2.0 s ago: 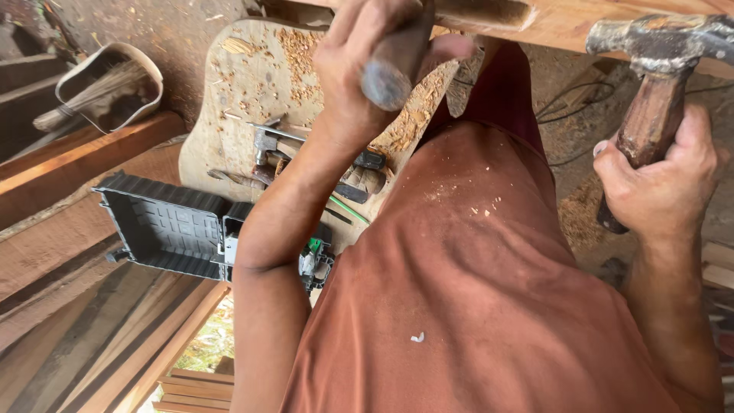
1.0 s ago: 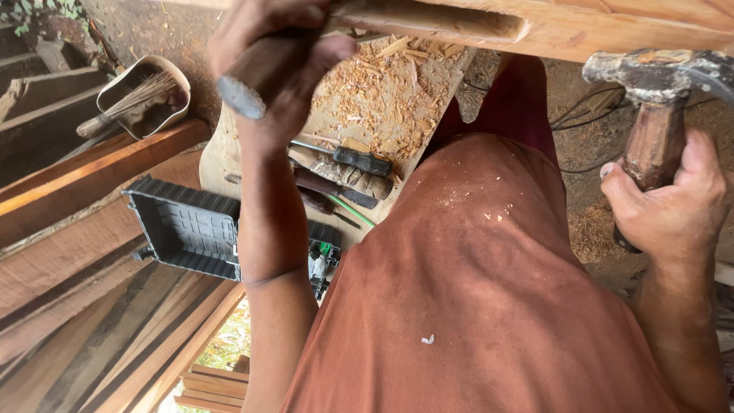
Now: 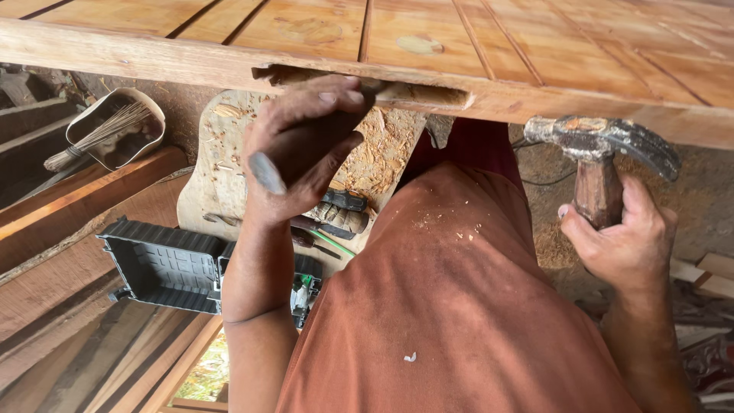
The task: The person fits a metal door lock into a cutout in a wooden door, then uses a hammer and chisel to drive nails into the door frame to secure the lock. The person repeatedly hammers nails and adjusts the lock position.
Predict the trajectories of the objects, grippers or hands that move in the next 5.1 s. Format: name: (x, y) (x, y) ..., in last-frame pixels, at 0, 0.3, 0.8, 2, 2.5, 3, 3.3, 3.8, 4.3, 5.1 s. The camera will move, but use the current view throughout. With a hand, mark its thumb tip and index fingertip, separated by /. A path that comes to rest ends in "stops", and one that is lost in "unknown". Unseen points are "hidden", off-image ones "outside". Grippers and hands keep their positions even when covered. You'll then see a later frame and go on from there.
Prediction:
claw hammer with brown wooden handle: (598, 172) (609, 160) (636, 149) (613, 229) (626, 196) (622, 331) (480, 250) (566, 255) (584, 199) (618, 261)
wooden-handled chisel: (312, 138) (343, 122) (409, 120) (331, 174) (346, 129) (380, 128) (377, 102) (329, 117) (339, 159) (361, 118)
left hand: (365, 142)/(335, 105) (385, 146)/(365, 103) (404, 128)/(412, 100) (343, 191)/(343, 176) (369, 142)/(361, 130) (390, 141)/(380, 127) (382, 138)/(385, 119) (349, 124)/(358, 128) (370, 178)/(365, 169) (375, 140)/(366, 125)
right hand: (571, 202)/(604, 183) (573, 196)/(604, 177) (580, 217)/(632, 160) (575, 262)/(616, 242) (569, 232)/(616, 211) (495, 283)/(548, 262) (471, 260)/(498, 236) (523, 258)/(571, 242) (544, 241)/(599, 198) (532, 272)/(601, 227)

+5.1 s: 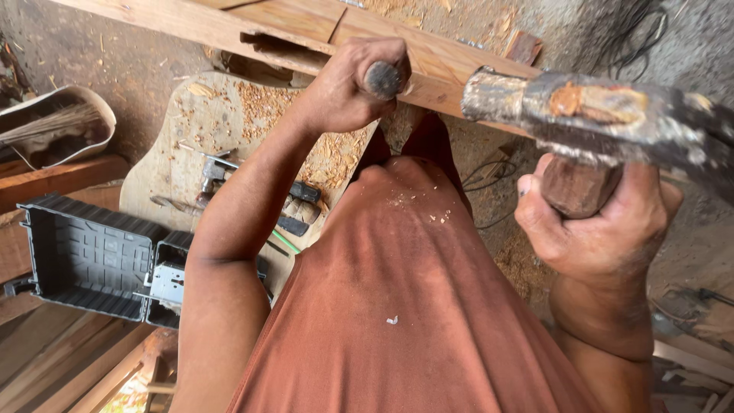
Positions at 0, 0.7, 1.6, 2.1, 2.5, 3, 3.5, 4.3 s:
claw hammer with brown wooden handle: (591, 149) (590, 146) (461, 145) (533, 161) (569, 148) (542, 155) (570, 196) (571, 183)
wooden-handled chisel: (383, 79) (364, 89) (381, 83) (350, 84) (402, 99) (411, 91) (378, 91) (372, 95)
left hand: (389, 104)/(387, 83) (382, 105)/(378, 97) (401, 112)/(391, 100) (370, 104)/(375, 96) (415, 111)/(415, 100) (415, 106)/(414, 95) (399, 106)/(408, 106) (397, 109)/(396, 99)
right hand: (525, 176)/(579, 122) (534, 170)/(584, 124) (475, 176)/(497, 134) (524, 198)/(556, 154) (547, 186)/(589, 140) (497, 165)/(544, 110) (532, 202)/(574, 161) (539, 209)/(578, 188)

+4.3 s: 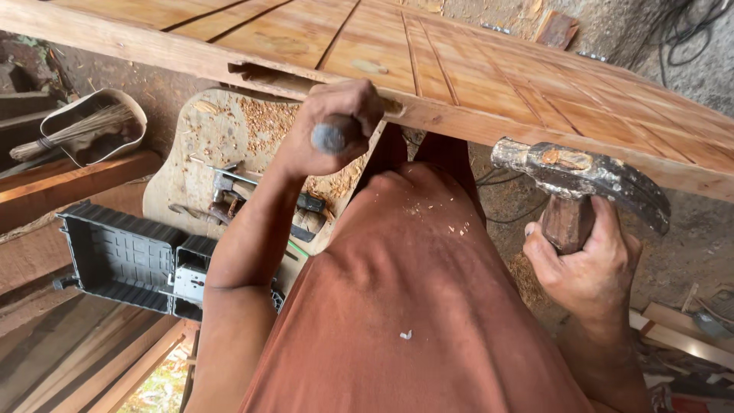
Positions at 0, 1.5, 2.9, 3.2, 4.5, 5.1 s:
claw hammer with brown wooden handle: (570, 197) (539, 198) (516, 209) (526, 176) (499, 197) (456, 127)
wooden-handled chisel: (339, 130) (301, 212) (193, 225) (208, 194) (264, 172) (175, 285)
left hand: (368, 140)/(364, 132) (366, 135)/(366, 135) (330, 101)/(320, 91) (327, 107)/(329, 105) (364, 114)/(361, 111) (221, 190)/(227, 190)
right hand: (535, 225)/(577, 202) (524, 237)/(562, 205) (485, 219)/(518, 177) (506, 210)/(542, 165) (448, 200)/(461, 149) (447, 171)/(449, 127)

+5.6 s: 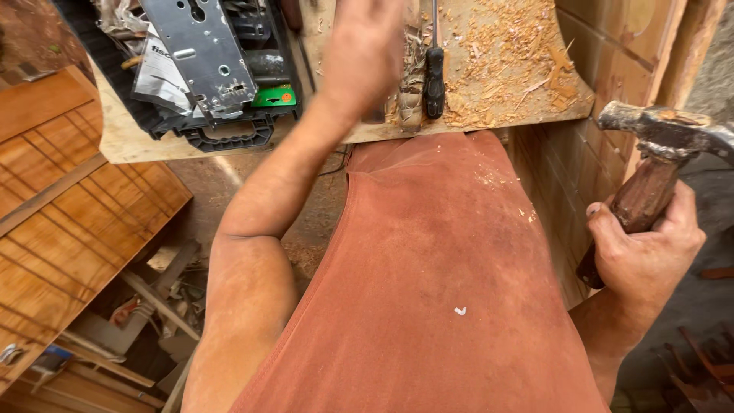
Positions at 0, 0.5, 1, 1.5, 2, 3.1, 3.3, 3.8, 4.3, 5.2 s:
claw hammer with brown wooden handle: (650, 181) (640, 181) (704, 188) (711, 183) (699, 188) (632, 188) (636, 171) (684, 196) (682, 191) (648, 155)
wooden-handled chisel: (301, 53) (273, 56) stops
black and orange screwdriver: (435, 67) (424, 55) (720, 105) (573, 94) (554, 87) (546, 115) (563, 85) (553, 83) (543, 80) (542, 78)
left hand: (392, 38)/(405, 18) (431, 85)/(436, 75) (633, 103)/(636, 84) (581, 96)/(558, 89) (570, 112)/(543, 90) (551, 108)/(571, 96) (556, 96)/(580, 70) unknown
right hand: (600, 207)/(636, 188) (602, 209)/(640, 187) (646, 212)/(686, 201) (658, 220)/(703, 203) (646, 220)/(721, 196) (611, 223)/(711, 169) (607, 205)/(712, 176) (637, 233)/(707, 204) (641, 225)/(711, 203) (618, 193)/(700, 162)

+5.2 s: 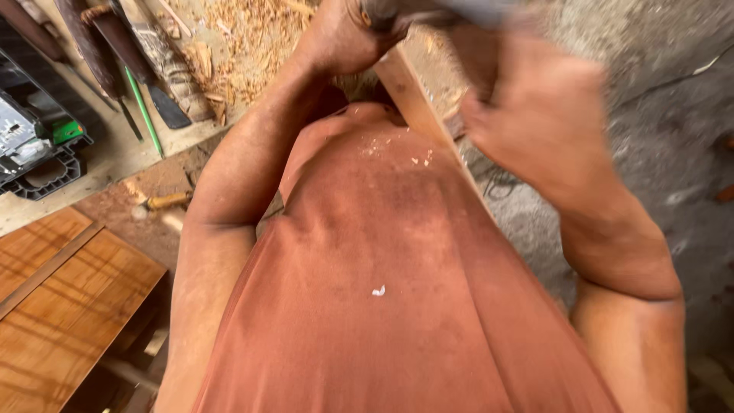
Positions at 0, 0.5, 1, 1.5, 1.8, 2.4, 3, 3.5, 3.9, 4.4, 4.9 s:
claw hammer with brown wooden handle: (473, 40) (565, 41) (547, 75) (571, 79) (509, 76) (535, 124) (544, 123) (541, 113) (546, 63) (362, 56) (311, 36)
black and orange screwdriver: (376, 14) outside (347, 2) (390, 53) (383, 61) (324, 6) (360, 51) (390, 67) outside (151, 88) (147, 62)
left hand: (409, 28)/(412, 30) outside/(376, 4) (396, 20)/(394, 8) (405, 63)/(416, 47) (409, 58)/(415, 47) (374, 28)/(374, 14) (413, 36)/(417, 21) (412, 71)/(423, 60) outside (123, 32)/(121, 44) (103, 56)/(58, 48)
right hand: (475, 94)/(511, 23) (519, 100)/(562, 46) (515, 133)/(559, 86) (503, 116)/(549, 70) (488, 105)/(529, 32) (509, 172)/(551, 126) (512, 150)/(554, 101) (486, 125)/(518, 71) (509, 121)/(552, 78) (376, 96)/(373, 45) (324, 76)/(317, 9)

